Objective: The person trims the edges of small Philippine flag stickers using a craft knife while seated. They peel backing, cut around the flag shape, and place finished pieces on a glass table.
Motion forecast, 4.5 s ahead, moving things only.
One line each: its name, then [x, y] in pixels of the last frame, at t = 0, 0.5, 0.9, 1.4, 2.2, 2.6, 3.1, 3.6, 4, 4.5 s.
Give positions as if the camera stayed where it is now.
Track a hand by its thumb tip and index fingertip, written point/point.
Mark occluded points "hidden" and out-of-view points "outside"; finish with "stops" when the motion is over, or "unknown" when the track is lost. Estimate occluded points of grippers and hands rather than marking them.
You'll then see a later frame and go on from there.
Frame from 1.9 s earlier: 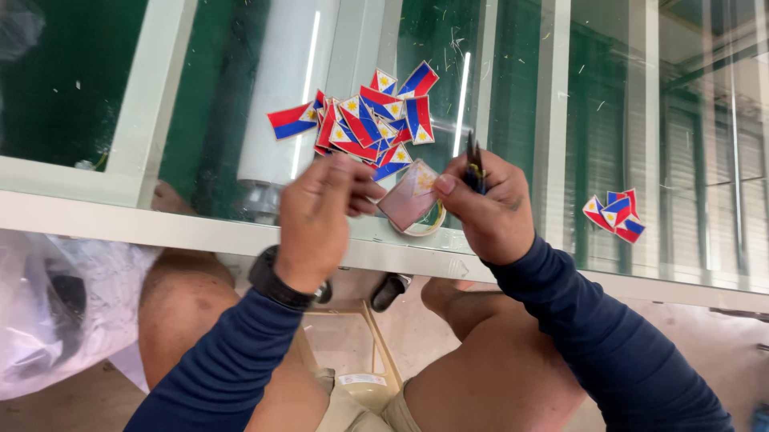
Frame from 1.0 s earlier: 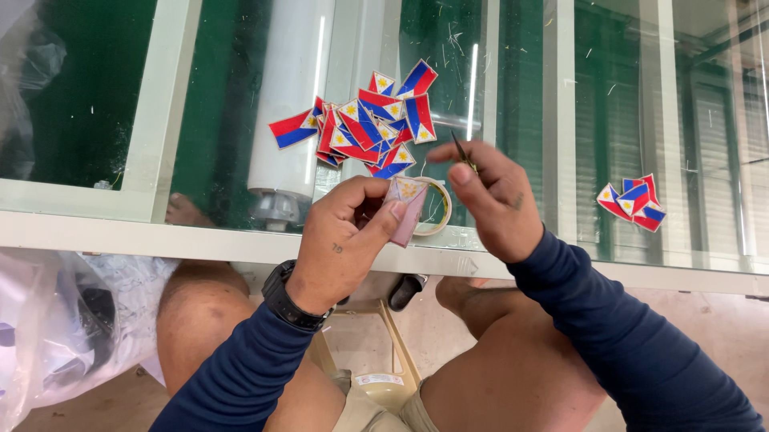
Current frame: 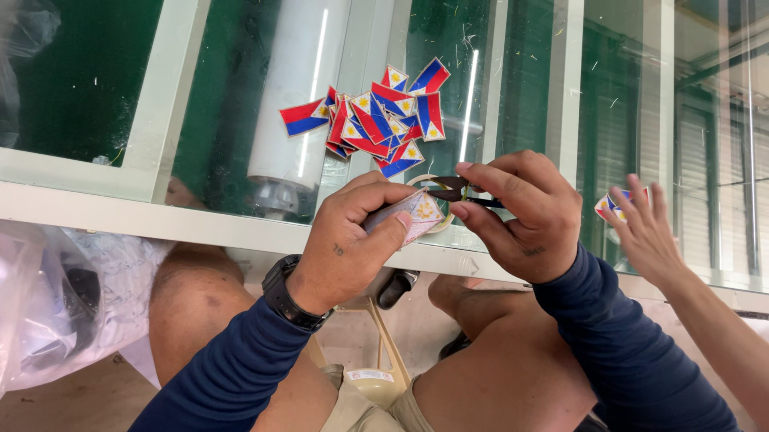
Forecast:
Philippine flag patch: [404, 218] [398, 219] [395, 222] [397, 221] [413, 195] [424, 201] [412, 205] [399, 211] [400, 219] [399, 224]
black thread snips: [463, 191] [466, 199] [456, 207] [456, 208] [480, 182] [484, 178] [471, 173] [484, 190] [460, 198] [456, 207]
left hand: [403, 219]/[419, 199] [400, 219]/[413, 202] [395, 223]/[409, 204] [395, 222]/[410, 206] [408, 212]/[409, 198] [421, 218]/[423, 171] [421, 214]/[422, 200] [405, 210]/[412, 196] [402, 222]/[415, 197] [402, 216]/[418, 205]
right hand: [452, 206]/[467, 165] [456, 216]/[459, 175] [452, 225]/[450, 183] [453, 223]/[449, 189] [498, 179]/[457, 194] [461, 192]/[458, 200] [451, 193]/[444, 198] [462, 201]/[472, 166] [454, 215]/[457, 171] [452, 222]/[452, 182]

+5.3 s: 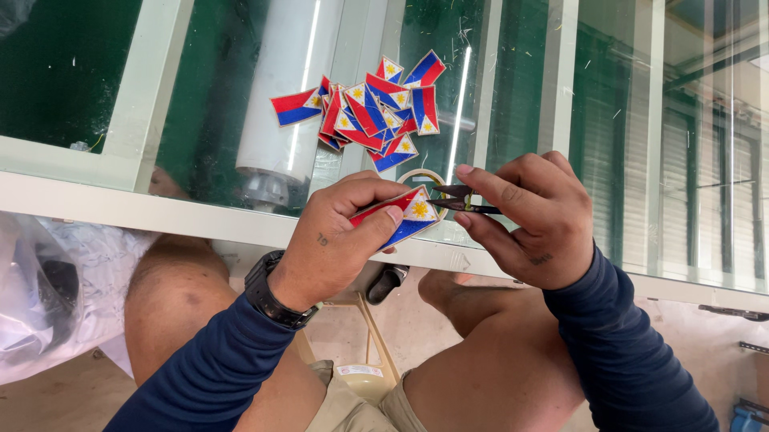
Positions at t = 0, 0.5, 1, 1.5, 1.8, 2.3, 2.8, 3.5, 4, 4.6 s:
Philippine flag patch: [396, 217] [395, 219] [398, 224] [398, 231] stops
black thread snips: [464, 200] [462, 202] [460, 200] [457, 206] [470, 212] [458, 220] stops
left hand: [397, 210]/[414, 196] [395, 215]/[409, 201] [398, 215]/[417, 206] [398, 221]/[416, 214] [396, 221]/[416, 216] [397, 224]/[414, 217] [397, 223]/[414, 211] [400, 227]/[419, 212] stops
right hand: [461, 214]/[464, 169] [460, 217]/[460, 172] [454, 218]/[459, 171] [453, 221]/[456, 179] [465, 221]/[464, 191] [459, 237]/[453, 193] stops

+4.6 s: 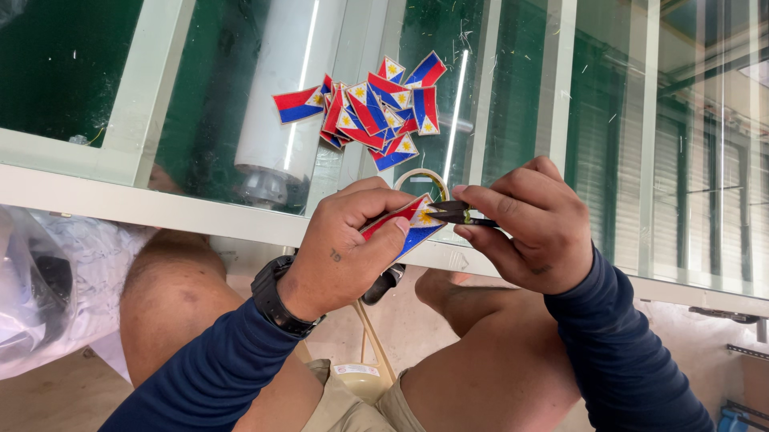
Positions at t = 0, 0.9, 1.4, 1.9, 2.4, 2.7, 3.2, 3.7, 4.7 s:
Philippine flag patch: [405, 227] [410, 210] [403, 203] [402, 229] [400, 237] [402, 244] [410, 250] [405, 255] [409, 272]
black thread snips: [464, 214] [482, 186] [495, 141] [473, 219] [462, 223] [458, 232] [473, 234] [460, 236] [465, 245]
left hand: [402, 224]/[419, 209] [410, 209]/[409, 196] [400, 201]/[399, 185] [398, 211]/[407, 209] [401, 225]/[407, 217] [403, 230]/[407, 225] [407, 236]/[411, 237] [405, 245]/[405, 247] [414, 255]/[417, 266]
right hand: [458, 228]/[460, 189] [438, 223]/[458, 167] [492, 153]/[471, 131] [468, 239]/[476, 201] [456, 238]/[466, 199] [458, 248]/[460, 212] [477, 252]/[472, 214] [470, 253]/[455, 220] [470, 265]/[457, 231]

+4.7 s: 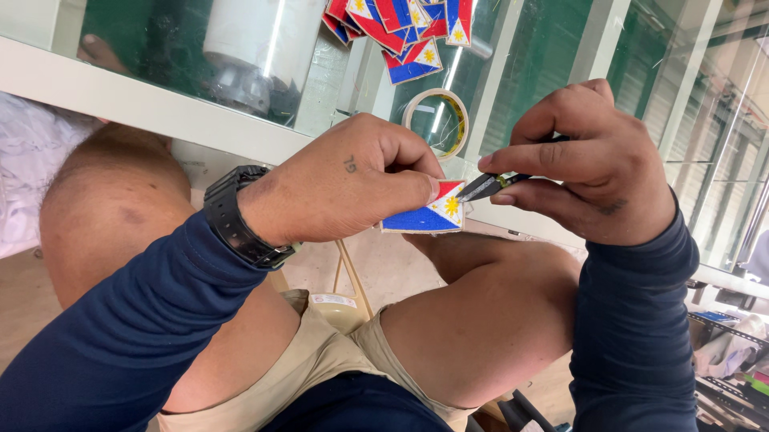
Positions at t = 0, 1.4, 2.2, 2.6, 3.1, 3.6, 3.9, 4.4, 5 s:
Philippine flag patch: [423, 208] [449, 140] [454, 144] [459, 142] [459, 149] [461, 149] [460, 151] [456, 179] [445, 152]
black thread snips: [496, 182] [522, 135] [517, 134] [510, 133] [512, 135] [507, 129] [520, 134] [610, 55] [577, 82]
left hand: [434, 186]/[432, 202] [436, 134]/[437, 114] [441, 143]/[441, 119] [443, 143]/[446, 121] [439, 145]/[451, 120] [442, 145]/[452, 123] [444, 148]/[453, 124] [451, 169]/[456, 155] [436, 146]/[439, 139]
right hand: [497, 207]/[492, 163] [493, 146]/[538, 98] [487, 143]/[535, 102] [493, 147]/[529, 107] [494, 147]/[530, 106] [495, 145]/[524, 114] [502, 142]/[540, 104] [565, 54]/[545, 71] [545, 79]/[517, 100]

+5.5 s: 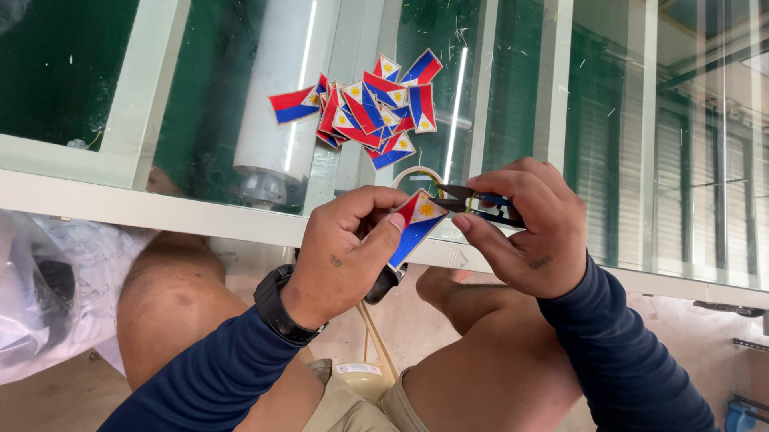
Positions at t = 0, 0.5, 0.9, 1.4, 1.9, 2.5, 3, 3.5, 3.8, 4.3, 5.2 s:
black thread snips: [473, 204] [464, 206] [457, 207] [468, 207] [459, 208] [456, 208] [456, 206] [450, 247] [469, 206] [472, 200] [475, 199]
right hand: [457, 216]/[476, 185] [449, 218]/[471, 185] [448, 215]/[468, 200] [455, 225]/[467, 187] [448, 218]/[467, 190] [444, 217]/[467, 191] [440, 218]/[462, 188] [436, 251]/[459, 226] [453, 213]/[478, 186] [457, 205]/[483, 178] [456, 207]/[486, 177]

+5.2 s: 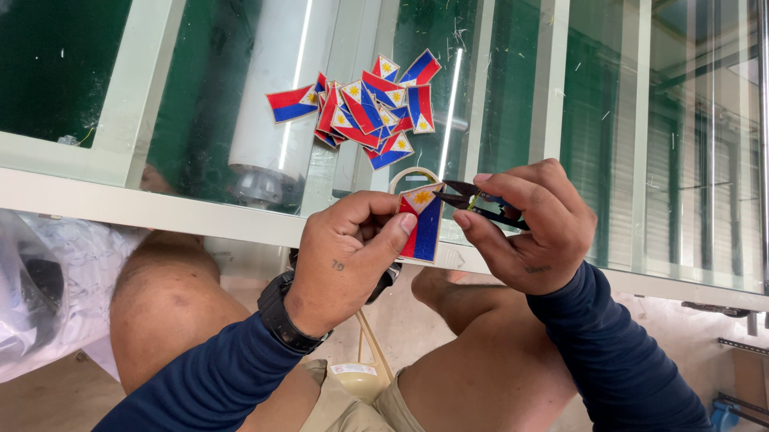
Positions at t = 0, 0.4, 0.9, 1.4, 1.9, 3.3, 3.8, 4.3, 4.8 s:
black thread snips: [475, 202] [460, 207] [456, 207] [453, 204] [458, 202] [476, 202] [473, 204] stops
left hand: [407, 222]/[410, 213] [402, 219]/[402, 209] [400, 219]/[399, 209] [403, 219]/[403, 211] [405, 221]/[411, 197] stops
right hand: [456, 209]/[487, 179] [458, 197]/[469, 194] [449, 210]/[465, 195] [439, 212]/[461, 187] [444, 212]/[457, 184] [455, 212]/[478, 177] [454, 212]/[477, 180] stops

